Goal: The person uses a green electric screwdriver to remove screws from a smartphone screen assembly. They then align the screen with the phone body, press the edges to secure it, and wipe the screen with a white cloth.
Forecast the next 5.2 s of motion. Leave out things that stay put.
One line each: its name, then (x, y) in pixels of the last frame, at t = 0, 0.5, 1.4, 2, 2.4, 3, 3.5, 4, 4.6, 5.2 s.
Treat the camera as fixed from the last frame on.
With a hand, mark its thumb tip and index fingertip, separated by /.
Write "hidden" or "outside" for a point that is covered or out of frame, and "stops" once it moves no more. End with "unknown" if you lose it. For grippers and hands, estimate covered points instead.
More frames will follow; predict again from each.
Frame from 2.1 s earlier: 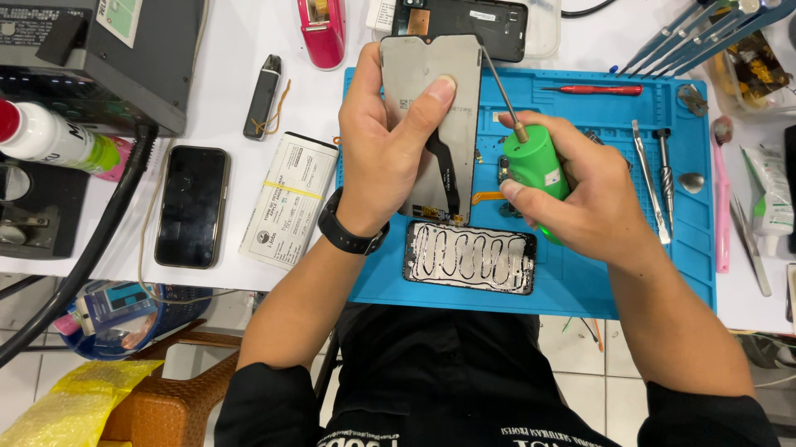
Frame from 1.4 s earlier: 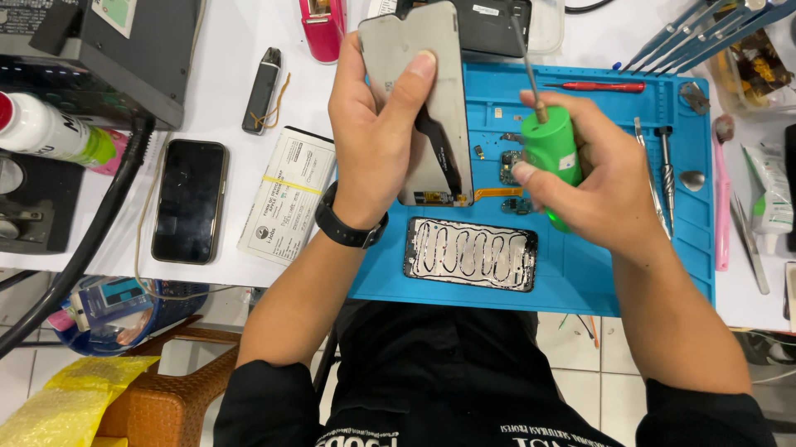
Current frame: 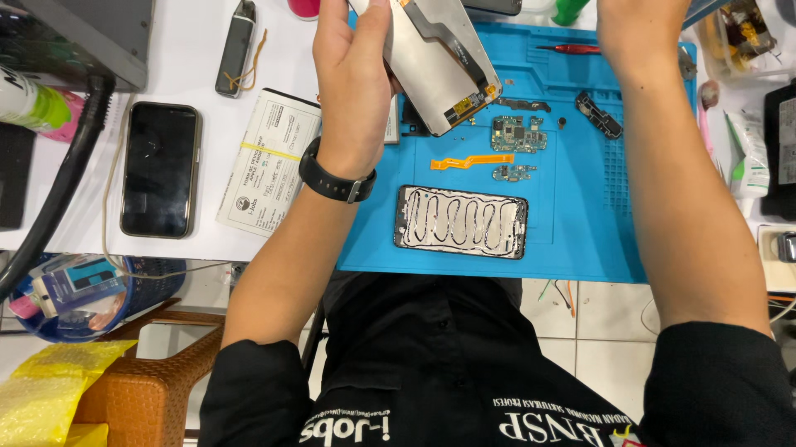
smartphone screen panel: (433, 50) (443, 51) (563, 49) (577, 50) (584, 48) (621, 48) (645, 31) (638, 23) (628, 41) (585, 55)
phone body frame with glue lines: (461, 222) (461, 222) (461, 222) (461, 222) (464, 221) (523, 212) (478, 65) (455, 71) (433, 40) (404, 22)
left hand: (379, 3)/outside (390, 2)/outside (424, 18)/(441, 65) (428, 259)/(422, 166) (438, 255)/(431, 170) (555, 276)/(556, 169) outside/(544, 15) (418, 6)/(508, 37) outside outside

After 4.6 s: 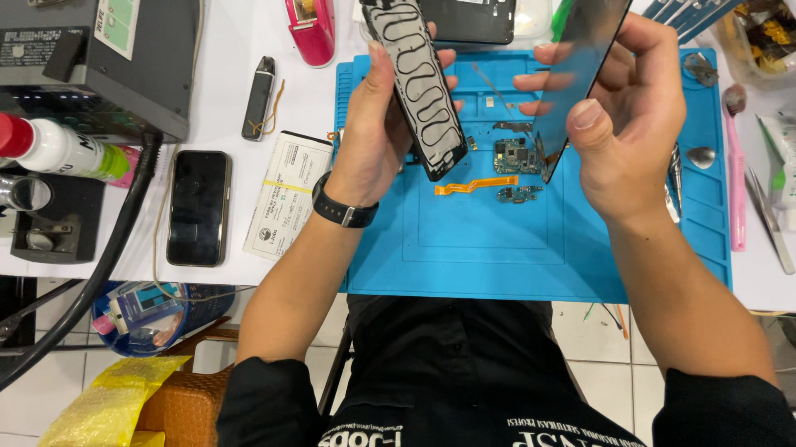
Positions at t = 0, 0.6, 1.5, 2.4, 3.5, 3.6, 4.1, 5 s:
smartphone screen panel: (578, 75) (537, 91) (517, 97) (509, 98) (481, 93) (480, 93) (477, 98) (476, 104)
phone body frame with glue lines: (417, 81) (385, 70) (384, 71) (411, 83) (435, 96) (436, 96) (449, 105) (460, 112)
left hand: (378, 54)/(432, 29) (335, 46)/(391, 20) (335, 47)/(387, 20) (395, 74)/(405, 29) (430, 98)/(433, 28) (428, 95)/(434, 29) (455, 116)/(448, 41) (473, 127)/(461, 54)
right hand: (578, 109)/(600, 32) (538, 143)/(562, 49) (510, 148)/(540, 61) (505, 152)/(534, 62) (482, 163)/(515, 70) (481, 166)/(513, 71) (479, 169)/(508, 74) (473, 160)/(506, 75)

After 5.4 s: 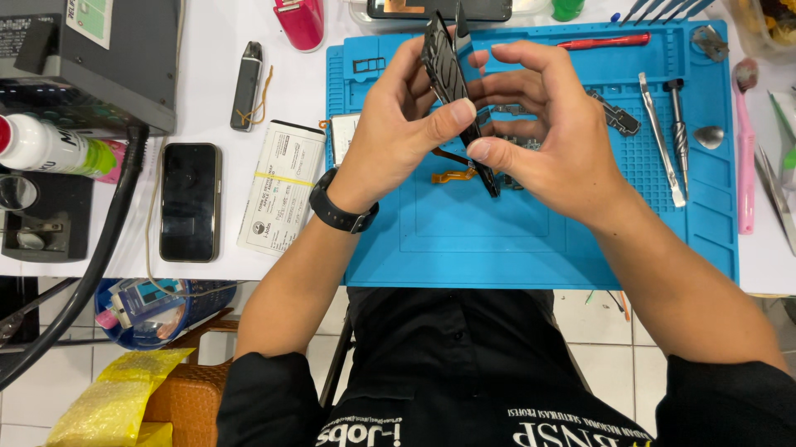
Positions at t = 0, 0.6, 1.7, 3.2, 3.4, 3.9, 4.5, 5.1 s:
smartphone screen panel: (470, 87) (469, 90) (427, 88) (434, 101) (434, 102) (434, 104) (432, 111) (431, 113)
phone body frame with glue lines: (455, 97) (456, 98) (417, 98) (423, 109) (425, 109) (425, 111) (425, 116) (423, 118)
left hand: (469, 110)/(458, 41) (469, 110)/(462, 51) (383, 49)/(434, 20) (389, 66)/(452, 26) (391, 69)/(456, 28) (388, 72)/(456, 26) (393, 88)/(462, 33) (400, 108)/(461, 37)
right hand: (465, 149)/(500, 56) (464, 148)/(499, 55) (491, 112)/(481, 94) (464, 176)/(461, 191) (464, 191)/(460, 189) (459, 196)/(460, 189) (464, 196)/(458, 194) (459, 188)/(456, 198)

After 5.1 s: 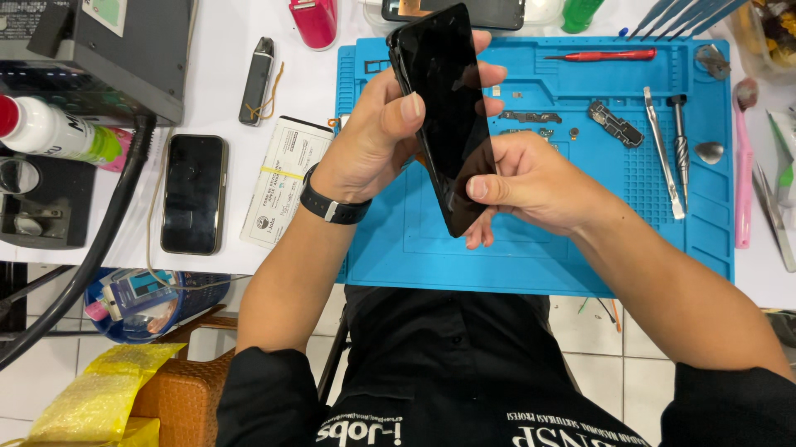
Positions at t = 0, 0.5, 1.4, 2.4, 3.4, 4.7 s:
smartphone screen panel: (448, 114) (451, 117) (467, 111) (461, 114) (458, 118) (518, 104)
phone body frame with glue lines: (439, 119) (447, 119) (466, 106) (461, 109) (458, 114) (518, 94)
left hand: (424, 107)/(480, 42) (412, 132)/(487, 36) (431, 103)/(424, 71) (422, 100)/(411, 80) (437, 99)/(435, 59) (443, 100)/(436, 90)
right hand: (471, 190)/(465, 200) (472, 193)/(466, 202) (468, 160)/(474, 153) (467, 163)/(472, 158) (476, 166)/(480, 141) (554, 100)/(585, 71)

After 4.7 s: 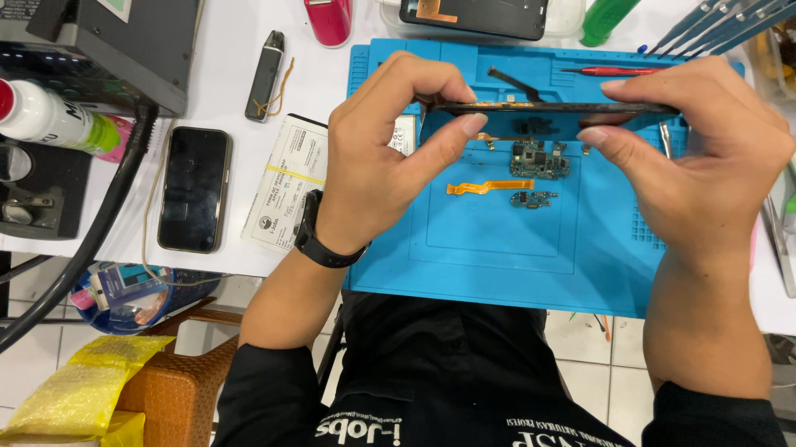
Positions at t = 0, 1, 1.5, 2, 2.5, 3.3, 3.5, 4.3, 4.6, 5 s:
smartphone screen panel: (547, 120) (544, 130) (544, 144) (548, 149) (538, 146) (538, 171) (530, 170) (501, 157) (504, 153) (483, 140)
phone body frame with glue lines: (547, 110) (545, 124) (544, 138) (549, 143) (538, 141) (539, 164) (531, 167) (501, 157) (504, 153) (483, 140)
left hand: (474, 114)/(468, 103) (501, 120)/(485, 111) (516, 146)/(521, 138) (531, 154)/(542, 135) (527, 152)/(519, 140) (536, 158)/(539, 138) (527, 149)/(523, 138) (495, 117)/(486, 111) (494, 114)/(480, 108) (470, 89)/(453, 86)
right hand: (579, 116)/(615, 90) (568, 139)/(581, 119) (550, 146)/(575, 126) (543, 154)/(564, 138) (554, 149)/(579, 127) (541, 155)/(558, 144) (559, 155)/(587, 107) outside outside outside

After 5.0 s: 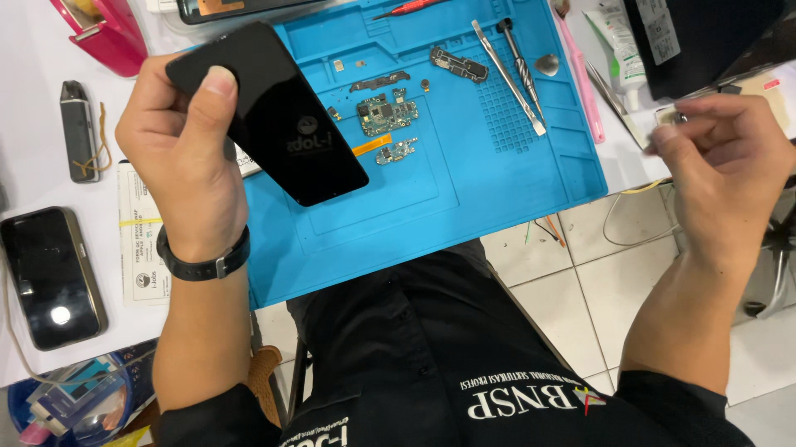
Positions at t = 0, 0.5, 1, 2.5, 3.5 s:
smartphone screen panel: (274, 118) (175, 105) (194, 102) (236, 110) (233, 132)
phone body frame with glue lines: (274, 118) (175, 105) (194, 102) (236, 110) (233, 132)
desk drawer: hidden hidden hidden (622, 224) (546, 226)
left hand: (219, 73)/(212, 76) (57, 50)/(66, 20) (94, 47)/(103, 11) (164, 79)/(169, 43) (139, 76)/(135, 103)
right hand: (662, 125)/(674, 122) (617, 173)/(603, 211) (622, 230)/(610, 239) (604, 219)/(593, 219) (561, 255)/(562, 245)

